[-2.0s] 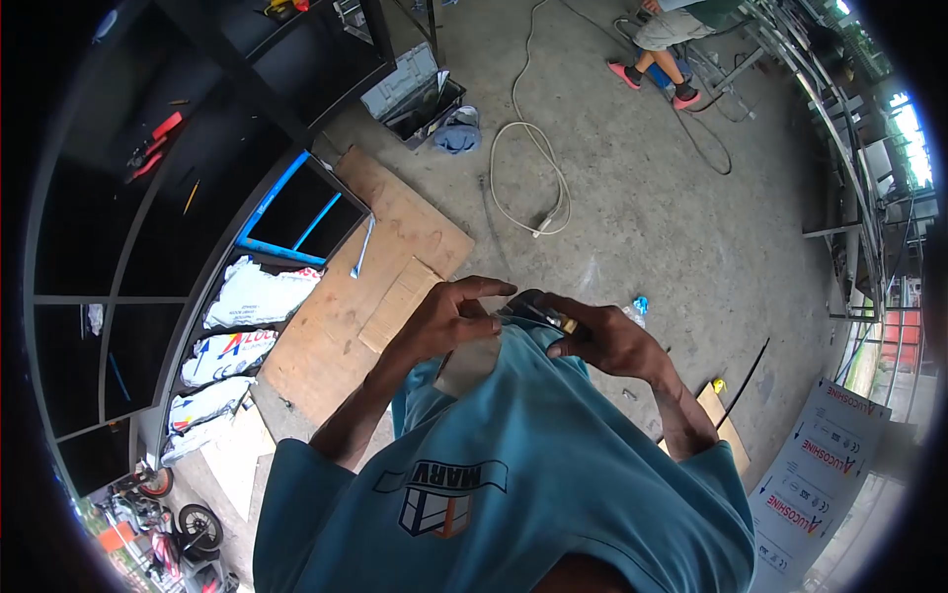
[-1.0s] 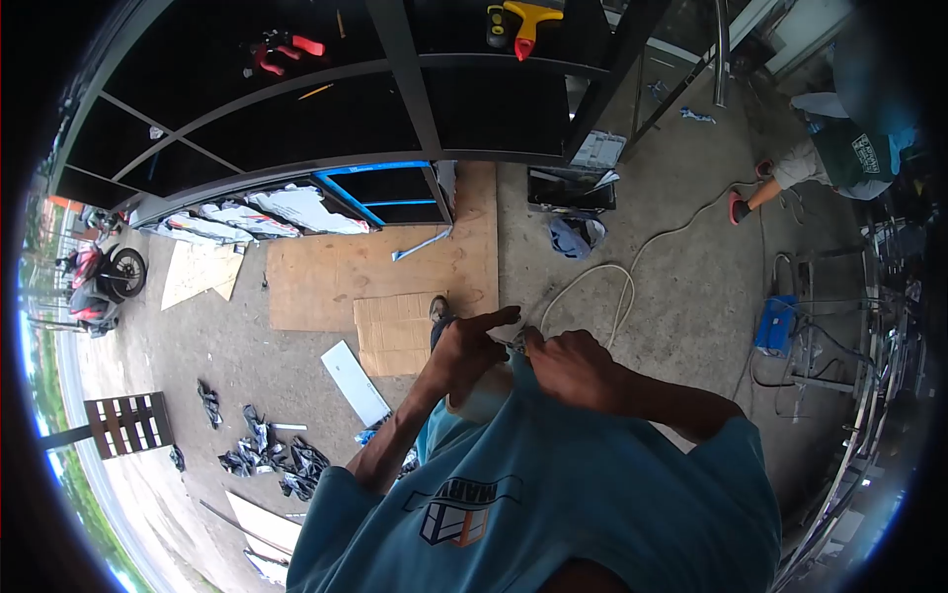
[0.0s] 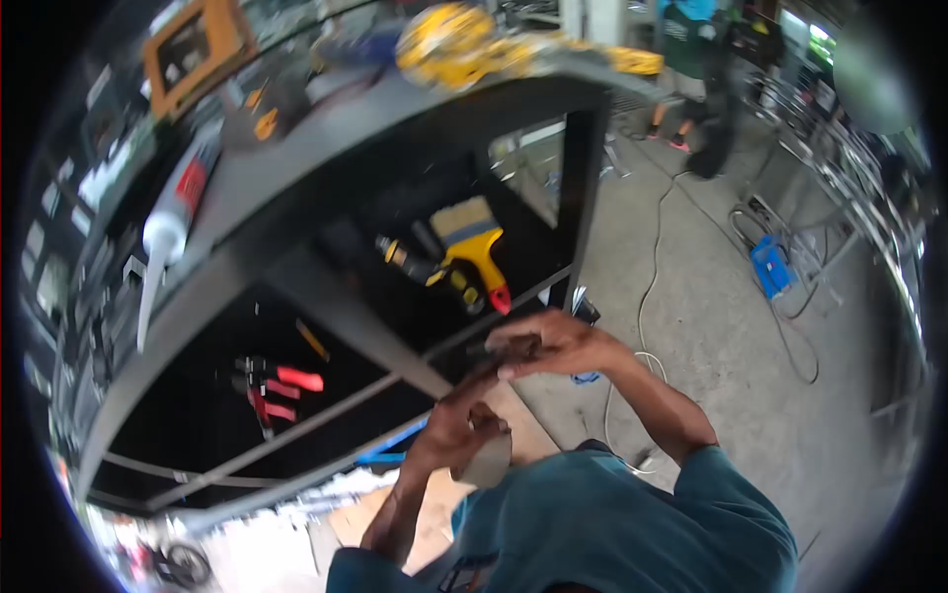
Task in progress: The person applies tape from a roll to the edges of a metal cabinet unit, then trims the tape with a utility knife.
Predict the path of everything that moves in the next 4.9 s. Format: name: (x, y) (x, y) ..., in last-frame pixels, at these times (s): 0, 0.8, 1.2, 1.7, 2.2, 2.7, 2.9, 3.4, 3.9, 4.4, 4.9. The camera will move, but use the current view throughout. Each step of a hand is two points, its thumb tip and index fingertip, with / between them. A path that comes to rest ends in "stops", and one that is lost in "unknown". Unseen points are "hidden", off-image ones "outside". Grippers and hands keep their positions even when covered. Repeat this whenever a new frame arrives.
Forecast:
roll of clear packing tape: (484, 457) (707, 319) (647, 369) (522, 415) (620, 245) (601, 216) (610, 205) (610, 200) (594, 207) stops
yellow and blue caulking gun: (447, 46) (447, 46) (368, 54) (303, 90) stops
cut strip of clear tape: (505, 350) (672, 106) (677, 77) (683, 41) (637, 56) (641, 62) (633, 64) (611, 66) (586, 74) (578, 72) (577, 77)
left hand: (500, 435)/(500, 379) (677, 259)/(672, 163) (620, 291)/(540, 145) (500, 343)/(351, 217) (597, 191)/(612, 118) (565, 167)/(579, 77) (562, 161)/(583, 73) (560, 163)/(588, 83) (557, 164)/(596, 99) stops
right hand: (501, 383)/(489, 348) (685, 107)/(675, 94) (646, 51)/(616, 43) (709, 43)/(675, 37) (660, 50)/(638, 48) (661, 56)/(638, 54) (653, 60)/(631, 57) (626, 59)/(611, 57) (606, 63)/(597, 62) (595, 64)/(585, 61) (594, 71)/(583, 56)

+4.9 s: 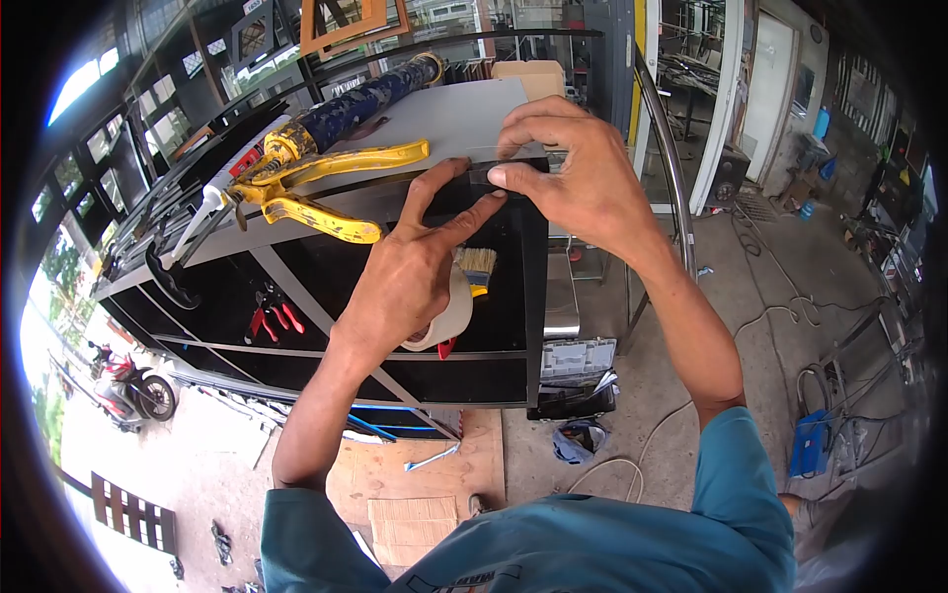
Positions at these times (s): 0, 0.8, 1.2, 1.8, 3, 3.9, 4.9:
roll of clear packing tape: (446, 308) (455, 300) (454, 293) (459, 276) (460, 293) (448, 309) (440, 320)
cut strip of clear tape: (487, 175) (497, 170) (501, 174) (508, 181) (509, 177) (500, 180) (501, 173)
left hand: (439, 255)/(498, 201) (444, 254)/(501, 203) (443, 254)/(504, 202) (447, 251)/(506, 203) (445, 257)/(507, 210) (442, 262)/(481, 251) (441, 267)/(481, 253)
right hand: (497, 172)/(509, 149) (499, 152)/(506, 140) (490, 153)/(506, 148) (485, 155)/(509, 151) (505, 119)/(519, 94) (476, 209)/(494, 161) (517, 191)/(507, 116)

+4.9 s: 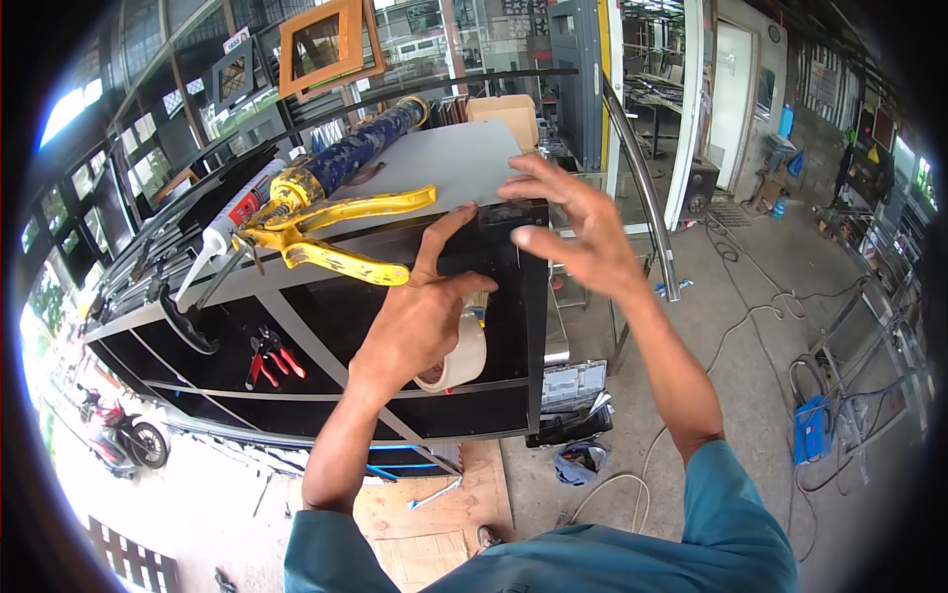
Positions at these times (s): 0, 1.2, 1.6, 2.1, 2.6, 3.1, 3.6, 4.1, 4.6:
roll of clear packing tape: (458, 353) (493, 463) (516, 565) outside outside outside (258, 534) (255, 506) (246, 506)
left hand: (454, 304)/(491, 288) (479, 433)/(495, 394) (491, 543)/(465, 511) (460, 586)/(423, 557) outside (279, 578)/(256, 551) (263, 526)/(269, 514) (265, 497)/(271, 482) (250, 493)/(254, 470)
right hand: (521, 229)/(509, 162) (541, 231)/(551, 163) (505, 542)/(488, 532) (456, 584)/(447, 574) outside (271, 570)/(267, 568) (248, 489)/(240, 481) (277, 470)/(274, 452) (419, 315)/(430, 297)

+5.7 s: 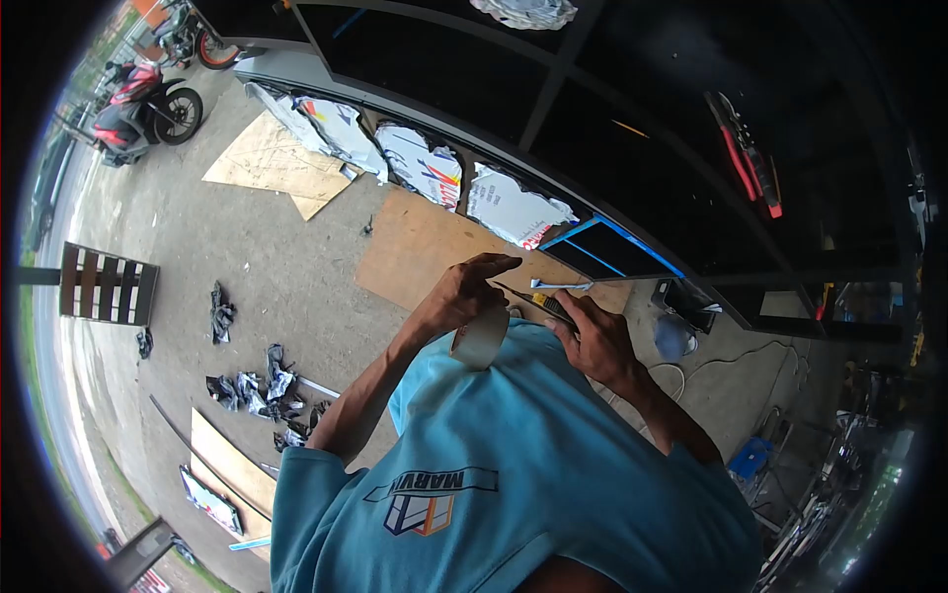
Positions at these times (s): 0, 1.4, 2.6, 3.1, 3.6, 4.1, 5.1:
roll of clear packing tape: (480, 338) (291, 168) (261, 165) (297, 158) (282, 124) (272, 100) outside
black and yellow utility knife: (550, 305) outside outside stops
cut strip of clear tape: hidden (297, 90) (312, 92) (346, 85) (363, 19) (383, 16) hidden
left hand: (499, 298)/(517, 259) (299, 142)/(299, 104) (285, 136)/(312, 106) (309, 136)/(346, 94) (313, 98)/(362, 45) (318, 83)/(361, 52) outside
right hand: (555, 325)/(559, 294) (422, 0)/outside unknown

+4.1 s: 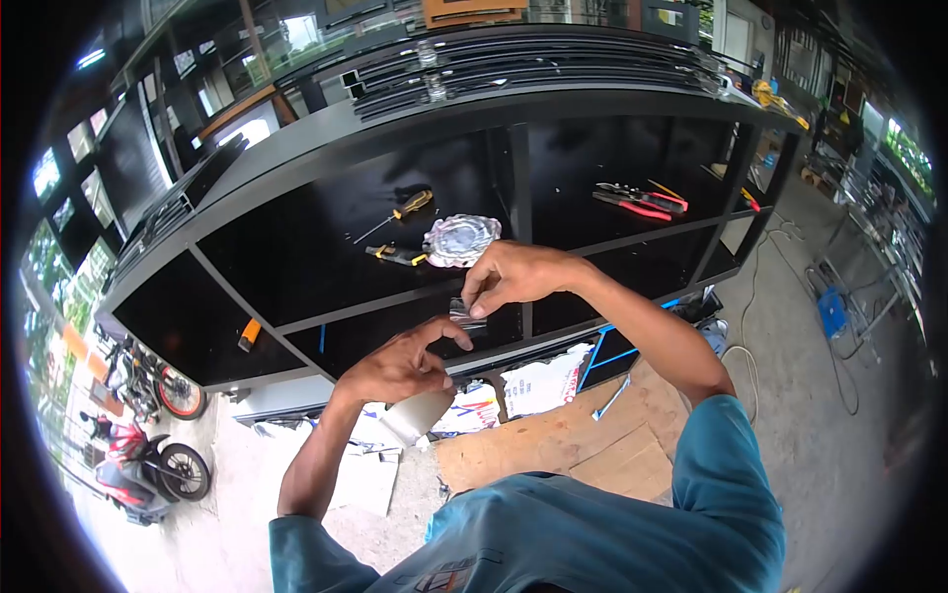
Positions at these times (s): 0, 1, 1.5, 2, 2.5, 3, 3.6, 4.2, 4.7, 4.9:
roll of clear packing tape: (418, 411) (437, 225) (480, 194) (482, 184) (477, 186) (476, 188) (485, 182) (488, 171) stops
cut strip of clear tape: (467, 313) (551, 95) (550, 84) (523, 95) (517, 102) (512, 100) (514, 96) stops
left hand: (447, 380)/(462, 344) (447, 180)/(481, 123) (475, 161)/(506, 104) (474, 151)/(504, 108) (468, 154)/(515, 116) (468, 156)/(515, 117) (472, 155)/(515, 115) stops
right hand: (477, 317)/(470, 307) (562, 89)/(565, 82) (556, 79)/(557, 74) (533, 95)/(538, 87) (530, 100)/(533, 93) (527, 104)/(530, 96) (518, 88)/(520, 86) (527, 88)/(521, 85) (531, 86)/(518, 77) (536, 72)/(521, 47)

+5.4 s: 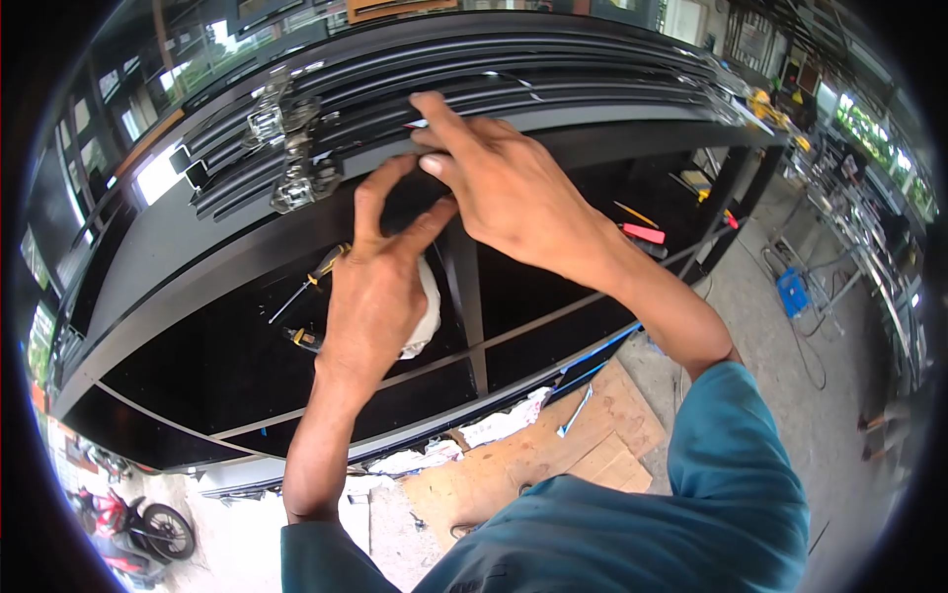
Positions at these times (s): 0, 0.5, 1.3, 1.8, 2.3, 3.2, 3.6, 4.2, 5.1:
roll of clear packing tape: (419, 308) (418, 316) (432, 478) outside outside (270, 555) (254, 551) (241, 538) (260, 522)
cut strip of clear tape: (436, 160) (464, 158) hidden hidden hidden hidden hidden hidden hidden
left hand: (398, 265)/(447, 205) (399, 259)/(442, 192) (410, 446)/(404, 398) outside/(324, 590) outside (275, 534)/(255, 492) (259, 548)/(254, 511) (251, 531)/(247, 498) (262, 500)/(263, 489)
right hand: (443, 171)/(435, 94) (476, 167)/(475, 88) (451, 167)/(444, 139) (378, 587)/(358, 569) outside (261, 517)/(262, 513) (248, 501)/(251, 498) (250, 496)/(256, 491) (314, 351)/(319, 322)

